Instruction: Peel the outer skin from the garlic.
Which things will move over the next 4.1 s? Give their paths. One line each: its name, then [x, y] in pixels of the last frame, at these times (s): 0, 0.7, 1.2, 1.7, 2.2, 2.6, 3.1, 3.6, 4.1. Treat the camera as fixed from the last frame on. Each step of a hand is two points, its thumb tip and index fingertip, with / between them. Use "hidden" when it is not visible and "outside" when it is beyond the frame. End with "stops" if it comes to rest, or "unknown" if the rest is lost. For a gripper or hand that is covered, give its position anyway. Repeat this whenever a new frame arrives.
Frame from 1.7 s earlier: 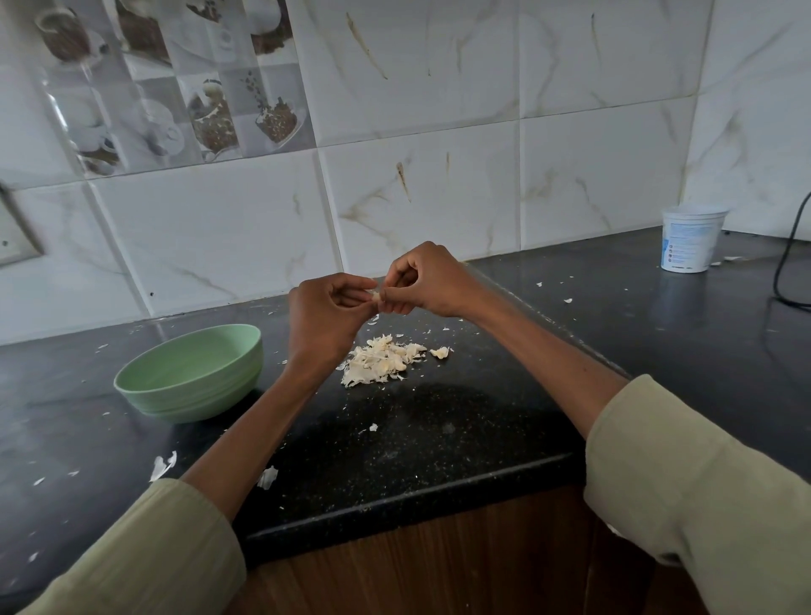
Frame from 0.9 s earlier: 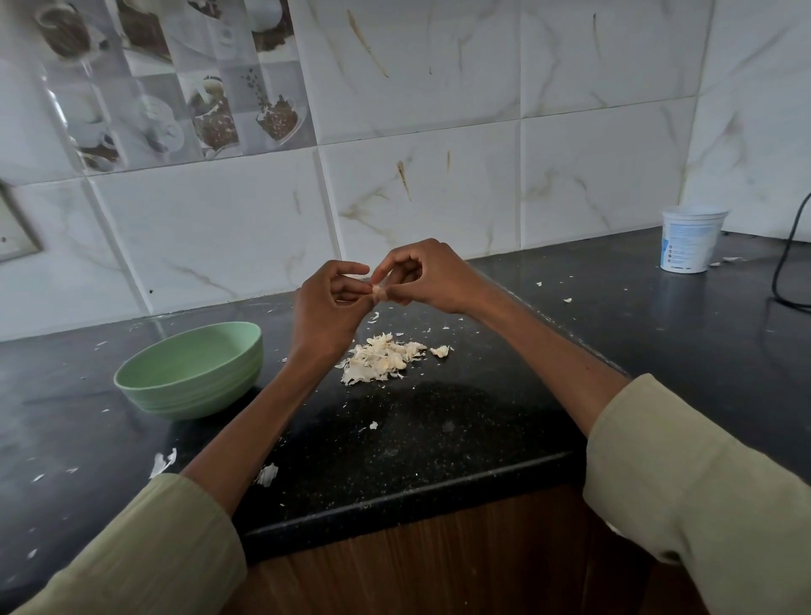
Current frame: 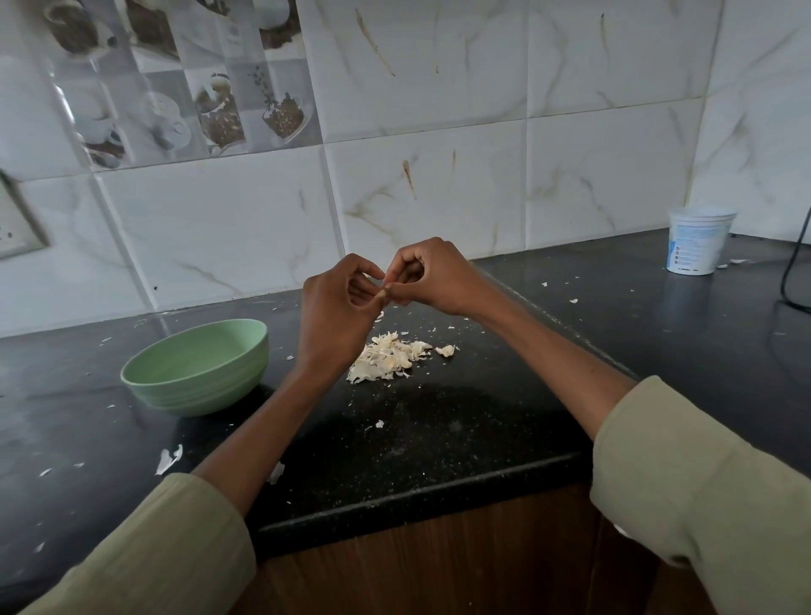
left hand: [395, 292]/[382, 280] [385, 306]/[386, 290] [393, 299]/[386, 284] [379, 294]/[378, 284] [376, 299]/[377, 289] [351, 277]/[366, 302] [355, 302]/[360, 297] [377, 284]/[381, 307] [389, 304]/[382, 310]
right hand: [388, 295]/[392, 289] [388, 305]/[395, 300] [392, 302]/[399, 296] [397, 278]/[404, 299] [389, 306]/[389, 296] [386, 353]/[381, 333] [371, 365]/[363, 353] [389, 315]/[394, 299] [403, 328]/[392, 303]

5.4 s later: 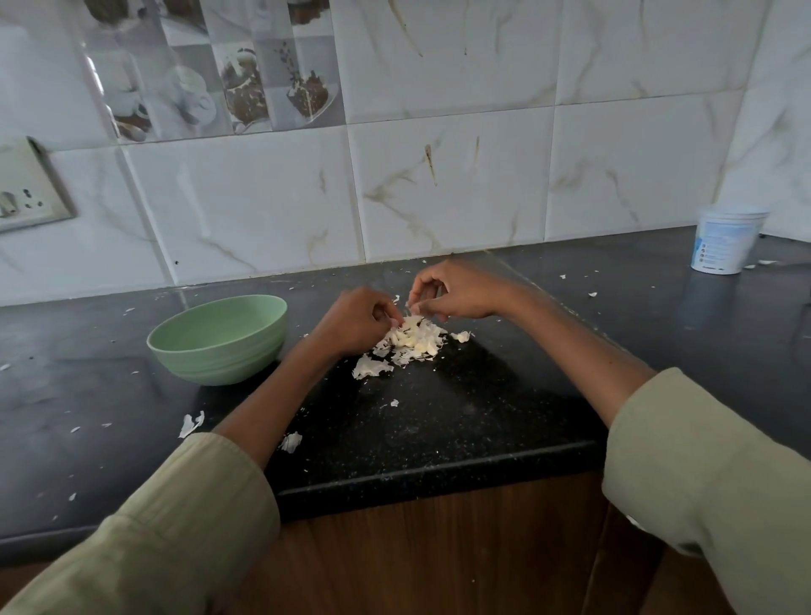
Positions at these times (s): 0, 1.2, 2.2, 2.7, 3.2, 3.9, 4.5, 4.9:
left hand: [384, 322]/[399, 326] [363, 375]/[367, 356] [392, 264]/[384, 307] [407, 288]/[395, 282] [405, 286]/[410, 285] [400, 292]/[400, 305] [402, 296]/[404, 301] [397, 268]/[396, 274]
right hand: [413, 311]/[415, 306] [400, 322]/[395, 315] [395, 334]/[390, 329] [413, 290]/[407, 279] [432, 309]/[430, 301] [432, 283]/[431, 284] [449, 310]/[441, 312] [409, 269]/[409, 265]

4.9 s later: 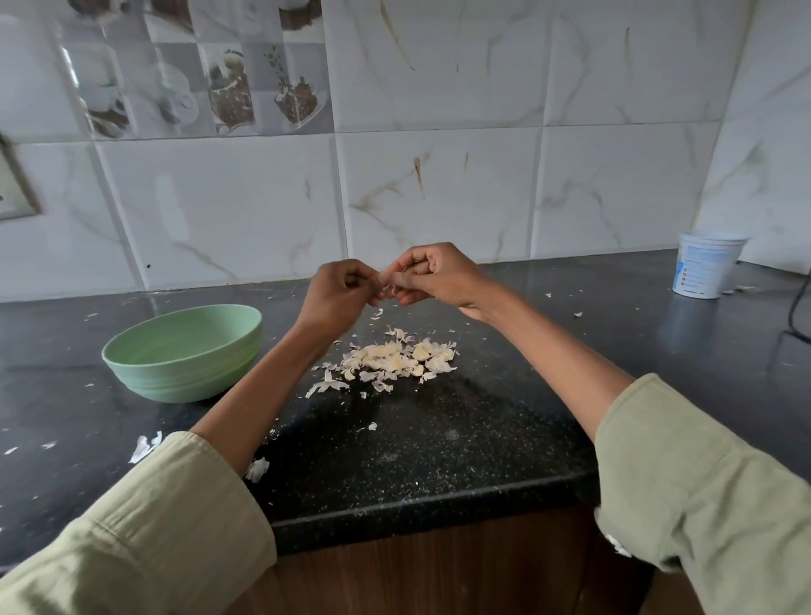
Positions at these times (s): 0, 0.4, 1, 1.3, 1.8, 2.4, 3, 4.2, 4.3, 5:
garlic clove: [385, 283] [386, 276] [388, 277] [385, 269] [393, 268] [386, 278] [388, 282] [398, 279] [399, 279] [389, 281]
left hand: [381, 282]/[379, 288] [382, 273]/[380, 282] [379, 279]/[381, 288] [379, 271]/[382, 279] [397, 302]/[394, 290] [394, 276]/[387, 288] [392, 280]/[386, 294] [393, 281]/[394, 281] [391, 280]/[395, 279] [389, 281]/[386, 284]
right hand: [393, 283]/[394, 279] [391, 278]/[394, 273] [386, 280]/[391, 276] [388, 269]/[386, 269] [401, 267]/[393, 265] [390, 277]/[395, 271] [393, 278]/[393, 281] [403, 281]/[411, 286] [402, 277]/[409, 285] [391, 283]/[402, 280]

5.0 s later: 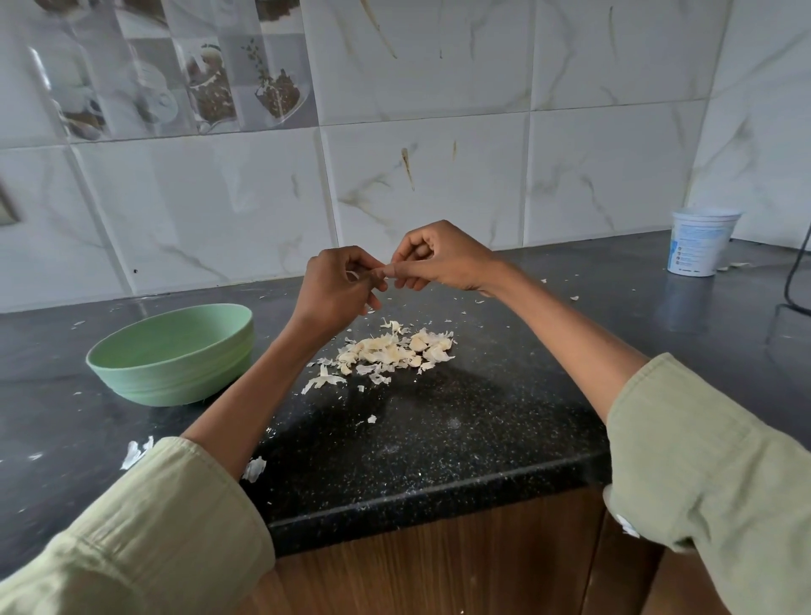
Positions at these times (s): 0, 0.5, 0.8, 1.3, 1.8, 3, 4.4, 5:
garlic clove: [383, 271] [378, 255] [369, 258] [380, 261] [395, 257] [396, 259] [386, 257] [383, 253]
left hand: [382, 271]/[380, 275] [367, 244]/[377, 276] [359, 253]/[368, 276] [361, 260]/[378, 270] [386, 256]/[397, 282] [378, 254]/[389, 262] [383, 264]/[385, 261] [382, 262]/[385, 256]
right hand: [385, 273]/[396, 270] [382, 253]/[391, 260] [369, 247]/[380, 264] [383, 265]/[382, 265] [404, 270]/[403, 253] [400, 274]/[403, 255] [392, 259]/[396, 253] [394, 261]/[394, 258]

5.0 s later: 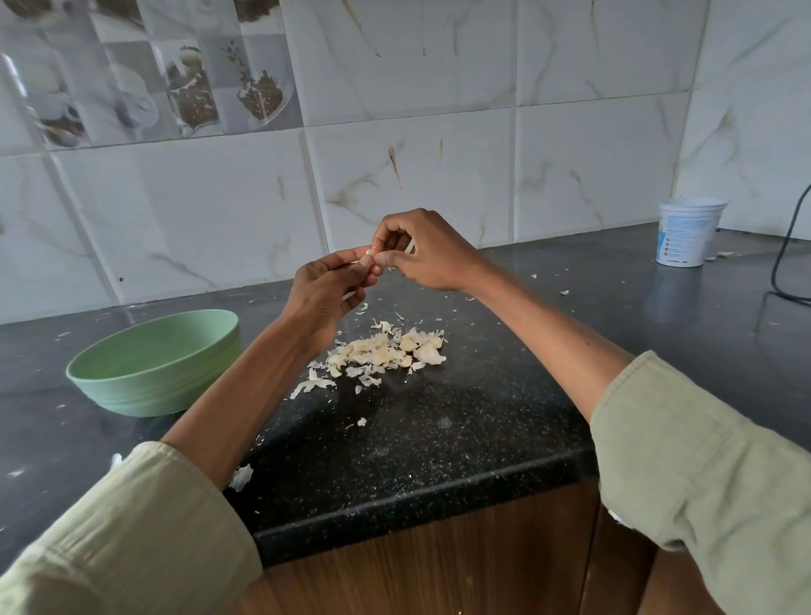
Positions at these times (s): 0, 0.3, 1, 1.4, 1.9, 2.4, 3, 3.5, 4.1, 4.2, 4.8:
garlic clove: [370, 254] [359, 254] [368, 264] [369, 264] [362, 268] [360, 271] [360, 271] [363, 269] [375, 262] [375, 269] hidden
left hand: [369, 262]/[373, 256] [363, 259]/[364, 252] [367, 270]/[367, 274] [369, 256]/[364, 273] [359, 258]/[362, 274] [357, 260]/[361, 273] [355, 273]/[359, 276] [357, 263]/[363, 273] [391, 304]/[384, 282] [395, 292]/[377, 276] [270, 257]/[287, 258]
right hand: [382, 261]/[381, 258] [378, 266]/[378, 264] [367, 270]/[378, 260] [368, 277]/[377, 263] [366, 273]/[372, 268] [362, 270]/[372, 265] [365, 268]/[372, 265] [372, 268]/[378, 263] [384, 267]/[384, 258] [382, 270]/[386, 264] [338, 322]/[346, 326]

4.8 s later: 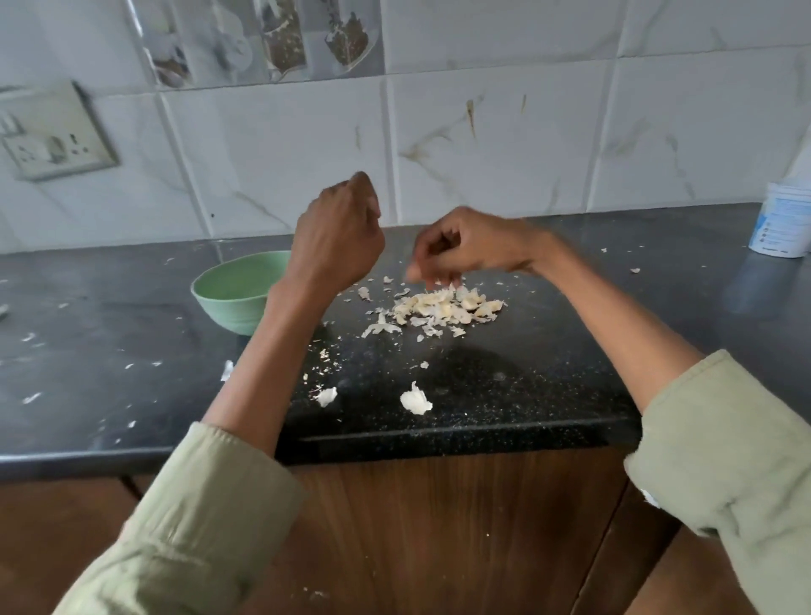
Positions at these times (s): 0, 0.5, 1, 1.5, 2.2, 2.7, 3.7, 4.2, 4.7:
large white garlic skin piece: [416, 401] [420, 349] hidden hidden hidden hidden hidden hidden hidden
left hand: [357, 210]/[371, 212] [292, 273]/[304, 272] [429, 220]/[442, 248] [440, 267]/[444, 271] [451, 273]/[450, 251] [420, 262]/[431, 270] [437, 257]/[437, 261] [430, 266]/[436, 266] [440, 251]/[439, 258]
right hand: [413, 276]/[419, 281] [413, 350]/[405, 338] [452, 265]/[459, 265] [468, 308]/[461, 301] [450, 262]/[459, 264] [447, 289]/[445, 281] [456, 264]/[462, 259] [479, 274]/[469, 275] [457, 236]/[458, 233]

